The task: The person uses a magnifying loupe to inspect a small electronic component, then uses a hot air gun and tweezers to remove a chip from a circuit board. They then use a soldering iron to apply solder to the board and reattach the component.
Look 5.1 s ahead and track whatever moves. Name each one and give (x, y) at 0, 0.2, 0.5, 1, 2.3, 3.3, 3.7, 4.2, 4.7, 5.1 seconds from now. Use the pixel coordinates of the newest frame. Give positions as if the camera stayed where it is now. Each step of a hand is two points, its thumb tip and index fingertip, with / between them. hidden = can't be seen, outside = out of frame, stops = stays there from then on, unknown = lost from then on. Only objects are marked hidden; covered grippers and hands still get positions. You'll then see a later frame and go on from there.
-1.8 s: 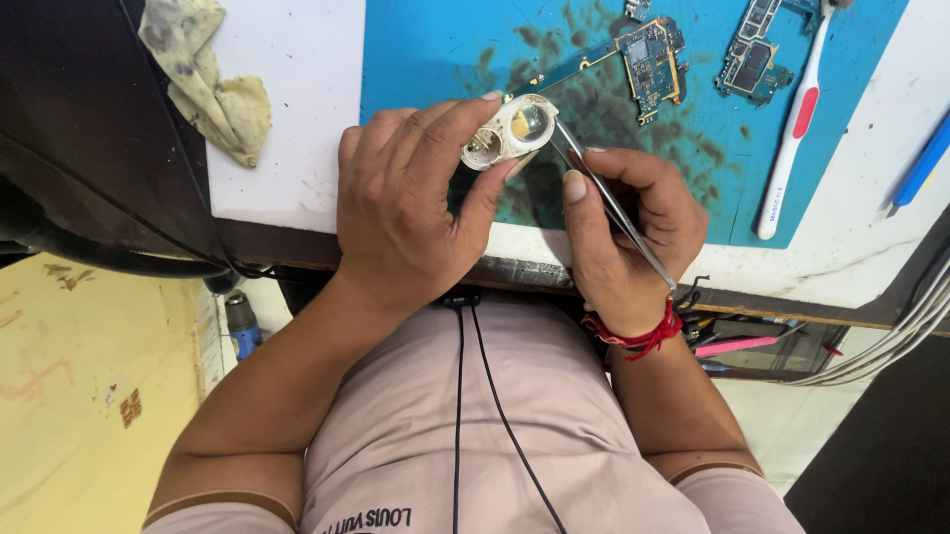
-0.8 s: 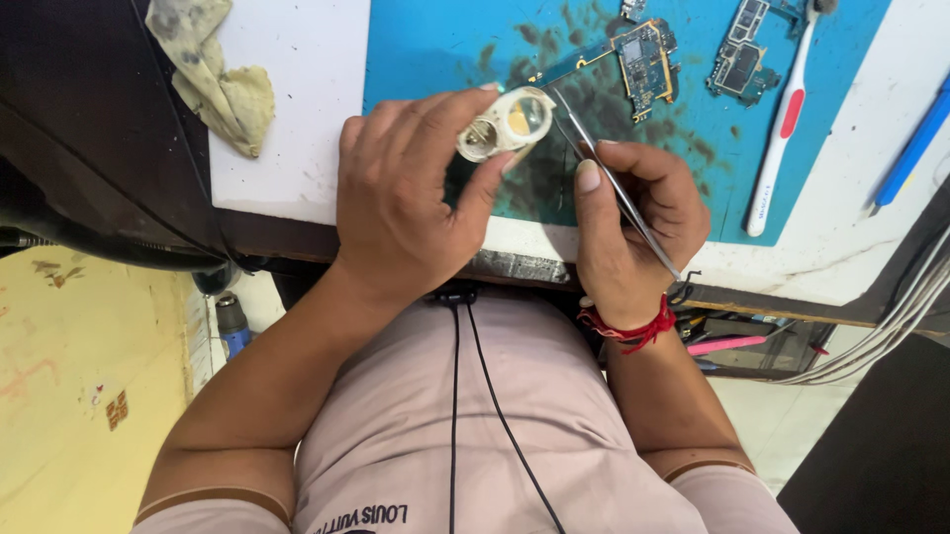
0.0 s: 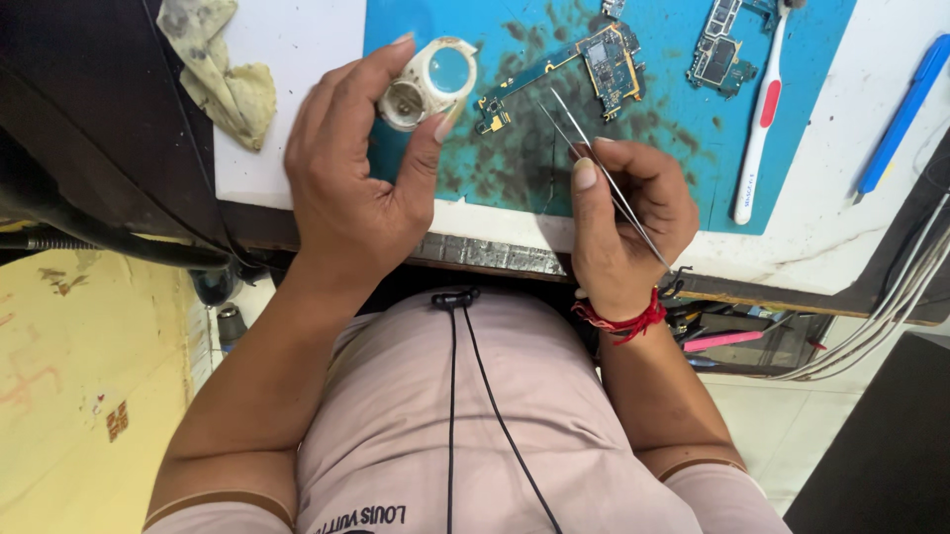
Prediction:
metal tweezers: (607, 178) (610, 179) (618, 178) (573, 153) (831, 100) (818, 91) stops
dark-handled soldering iron: hidden hidden hidden hidden hidden hidden (620, 202) (747, 212) (616, 250) (600, 246)
left hand: (443, 114)/(402, 52) (429, 120)/(396, 58) (442, 131)/(398, 55) (480, 162)/(455, 142) (492, 162)/(478, 145) unknown
right hand: (586, 166)/(601, 149) (591, 167)/(609, 149) (599, 166)/(615, 149) (549, 140)/(565, 114) (787, 129)/(840, 93) (677, 163)/(703, 147) (566, 231)/(646, 202) (757, 161)/(765, 136) (572, 199)/(592, 184) (556, 199)/(577, 199)

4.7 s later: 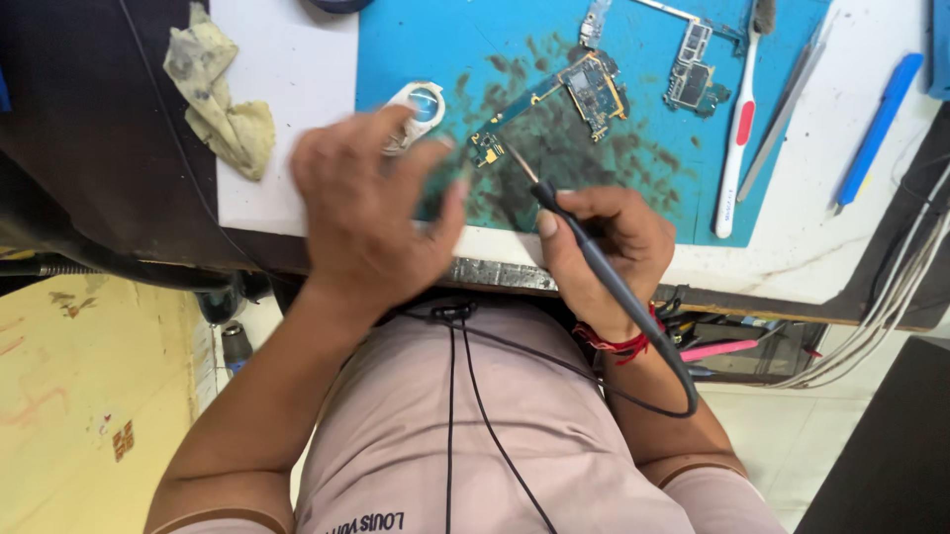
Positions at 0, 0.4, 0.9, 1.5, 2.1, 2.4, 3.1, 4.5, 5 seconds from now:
dark-handled soldering iron: (597, 261) (582, 257) (579, 260) stops
left hand: (459, 178)/(435, 137) (472, 201)/(469, 179) (474, 199)/(467, 185) (475, 195)/(466, 188) (470, 199)/(467, 188) stops
right hand: (554, 213)/(572, 199) (538, 214)/(558, 213) (535, 217)/(555, 214) (531, 219)/(553, 214) (529, 218)/(550, 212) stops

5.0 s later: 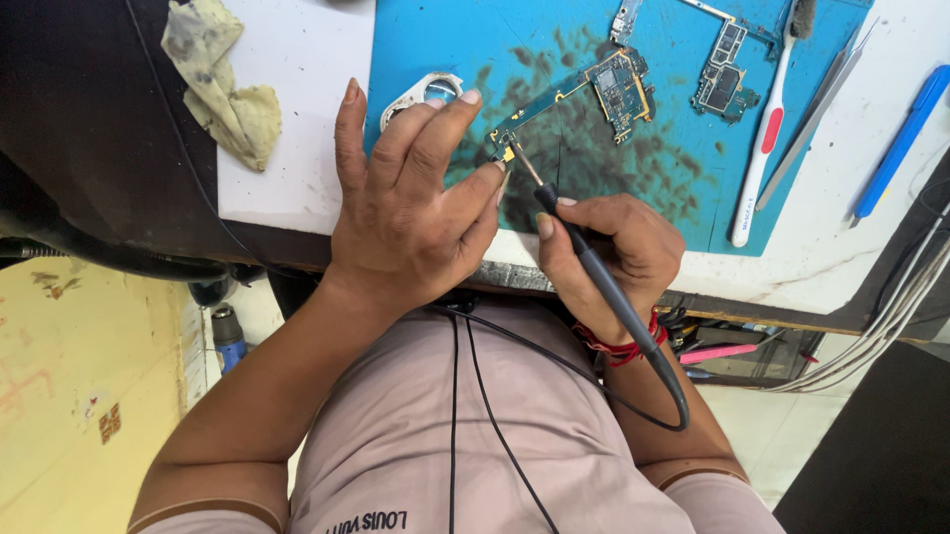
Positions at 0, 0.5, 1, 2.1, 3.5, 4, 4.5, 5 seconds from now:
metal tweezers: (812, 116) (812, 116) (812, 116) (812, 116) (812, 116) (812, 116) (837, 92) (588, 217)
dark-handled soldering iron: (591, 263) (591, 263) (594, 266) (595, 266) (592, 270) (637, 268) (797, 198) (638, 294)
left hand: (483, 195)/(483, 184) (486, 196)/(484, 185) (490, 193)/(482, 182) (483, 194)/(482, 179) (490, 191)/(483, 183) (489, 190)/(483, 182) (496, 199)/(491, 180) (516, 242)/(563, 199)
right hand: (547, 217)/(567, 211) (545, 218)/(568, 211) (552, 218)/(572, 214) (554, 219)/(573, 214) (551, 221)/(571, 219) (608, 226)/(618, 200) (812, 138)/(846, 124) (601, 228)/(632, 236)

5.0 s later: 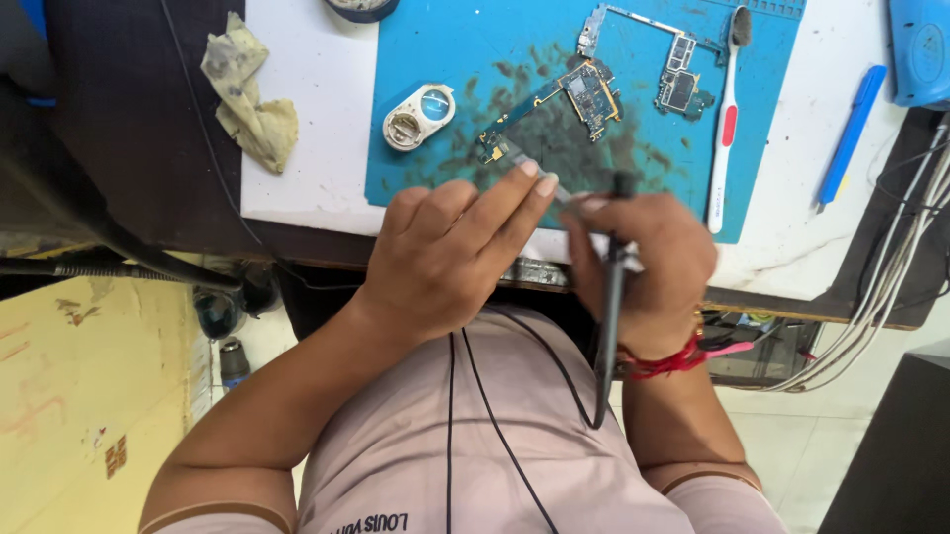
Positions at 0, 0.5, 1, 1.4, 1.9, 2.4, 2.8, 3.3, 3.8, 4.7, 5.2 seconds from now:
metal tweezers: (561, 196) hidden hidden hidden hidden hidden hidden hidden hidden (413, 153) (411, 155)
dark-handled soldering iron: (615, 267) (652, 236) (615, 229) (610, 229) (609, 230) (604, 231) (605, 231) (604, 230) (604, 232) (568, 256) (571, 257)
left hand: (500, 226)/(538, 181) outside/(305, 2) outside outside/(298, 13) outside outside outside outside outside (465, 148)/(457, 138) (466, 149)/(458, 143)
right hand: (577, 212)/(603, 212) (614, 216)/(657, 187) (574, 202)/(607, 177) (568, 202)/(603, 175) (569, 201)/(600, 175) (565, 200)/(596, 175) (564, 199)/(595, 174) (564, 199)/(594, 173) (565, 199)/(591, 175) (535, 218)/(550, 208) (536, 216)/(549, 208)

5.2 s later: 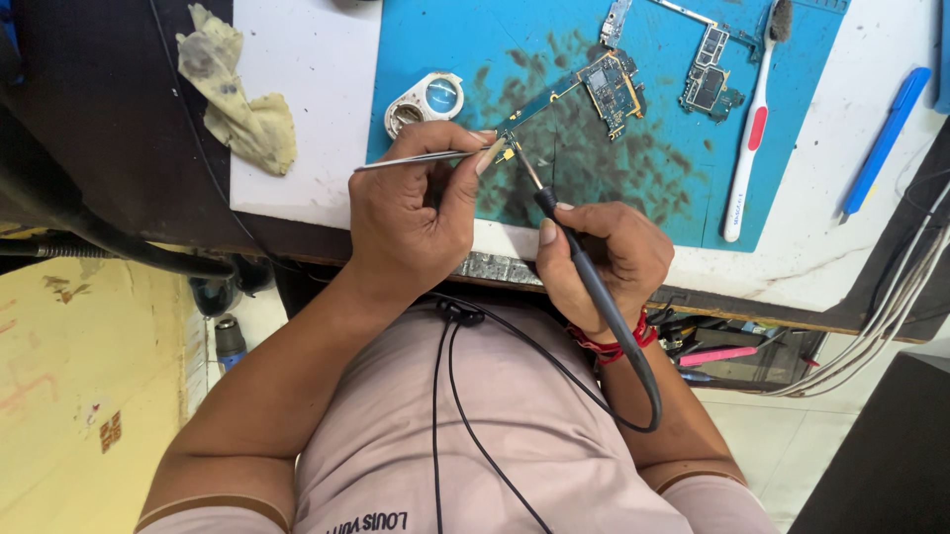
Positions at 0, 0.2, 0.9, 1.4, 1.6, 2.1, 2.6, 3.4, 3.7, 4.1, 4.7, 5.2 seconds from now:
metal tweezers: (425, 157) (426, 156) (423, 155) (422, 156) (423, 156) (423, 156) (423, 154) (423, 155) (424, 159) (403, 153) (393, 141) (397, 142)
dark-handled soldering iron: (585, 267) (585, 267) (578, 266) (578, 270) (576, 270) (574, 266) (570, 263) (580, 275) (598, 221) (579, 152) (631, 213) (614, 231)
green L-shaped circuit board with gold contacts: (577, 79) (577, 79) (577, 79) (577, 79) (577, 79) (577, 79) (577, 79) (577, 79) (577, 79) (550, 115) (575, 146) (575, 146)
left hand: (482, 151)/(474, 144) (479, 151)/(474, 144) (480, 151)/(474, 144) (480, 151)/(474, 143) (481, 151)/(473, 144) (479, 151)/(474, 144) (481, 150)/(473, 144) (480, 149)/(472, 144) (477, 155)/(469, 149) (464, 151)/(455, 142) (458, 140)/(445, 125) (457, 138)/(442, 130)
right hand: (550, 222)/(565, 215) (549, 226)/(564, 215) (546, 227)/(560, 217) (545, 228)/(558, 218) (545, 229)/(556, 216) (544, 229)/(556, 217) (542, 228)/(553, 214) (553, 228)/(563, 218) (565, 174)/(565, 148) (549, 124)/(557, 99) (588, 183)/(612, 140) (554, 200)/(576, 186)

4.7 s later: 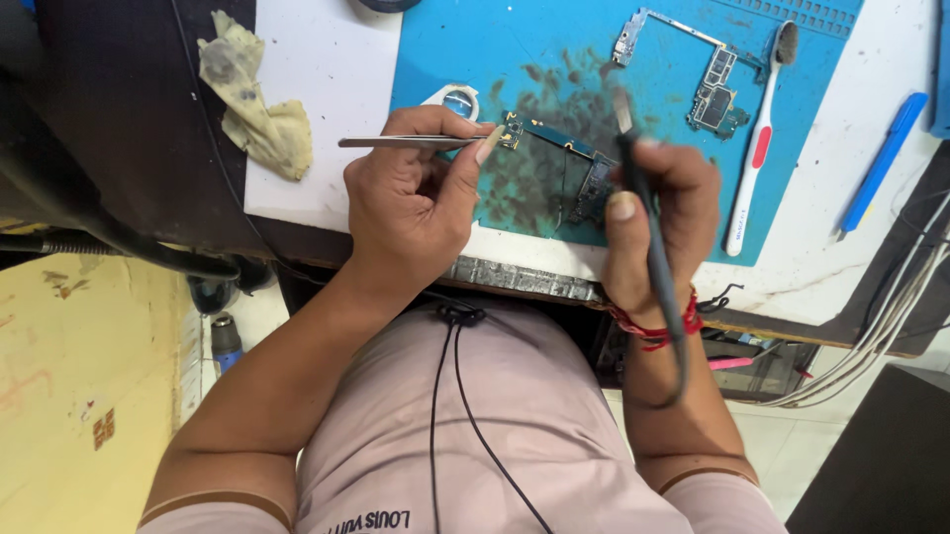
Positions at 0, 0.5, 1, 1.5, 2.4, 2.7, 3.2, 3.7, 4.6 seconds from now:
dark-handled soldering iron: (647, 218) (627, 236) stops
right hand: (606, 187)/(630, 146) (568, 203)/(590, 190) (564, 205)/(588, 193) (563, 206)/(587, 194) (565, 201)/(587, 188) stops

